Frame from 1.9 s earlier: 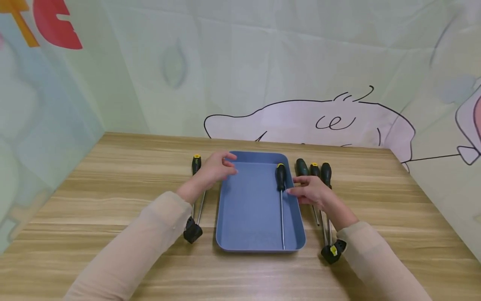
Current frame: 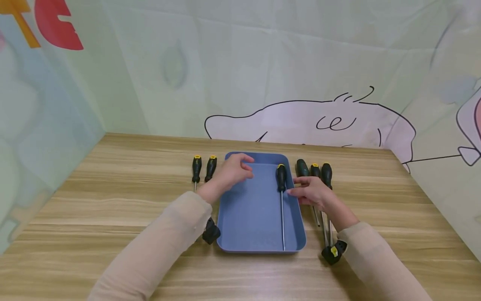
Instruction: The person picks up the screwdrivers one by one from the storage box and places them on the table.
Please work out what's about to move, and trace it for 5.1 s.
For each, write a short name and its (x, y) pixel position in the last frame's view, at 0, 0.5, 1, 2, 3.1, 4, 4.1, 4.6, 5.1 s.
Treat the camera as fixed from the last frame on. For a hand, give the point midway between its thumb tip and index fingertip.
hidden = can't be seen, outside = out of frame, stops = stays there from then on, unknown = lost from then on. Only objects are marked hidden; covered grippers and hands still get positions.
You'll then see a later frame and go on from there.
left hand: (245, 168) (250, 169) (254, 171) (262, 176) (266, 183) (274, 188) (274, 187) (269, 186) (267, 183)

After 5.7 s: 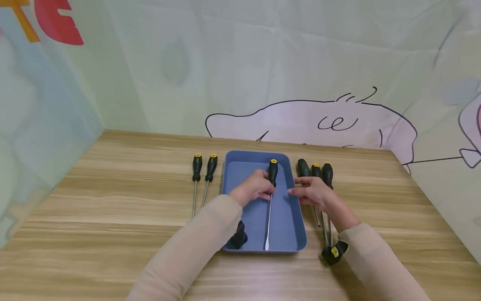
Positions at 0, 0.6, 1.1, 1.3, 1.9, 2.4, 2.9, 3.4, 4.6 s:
flathead screwdriver with black and yellow handle: (271, 196) (271, 191) (266, 191) (264, 188) (254, 183) (244, 182) (234, 183) (230, 182) (209, 187)
left hand: (265, 184) (263, 177) (260, 175) (258, 173) (249, 167) (239, 166) (230, 167) (226, 165) (206, 170)

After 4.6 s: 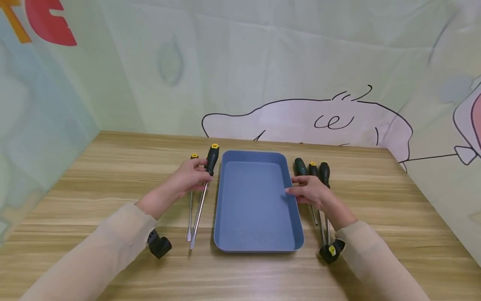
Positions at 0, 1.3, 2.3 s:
flathead screwdriver with black and yellow handle: (205, 187) (185, 186) (179, 188)
left hand: (202, 170) (182, 169) (175, 171)

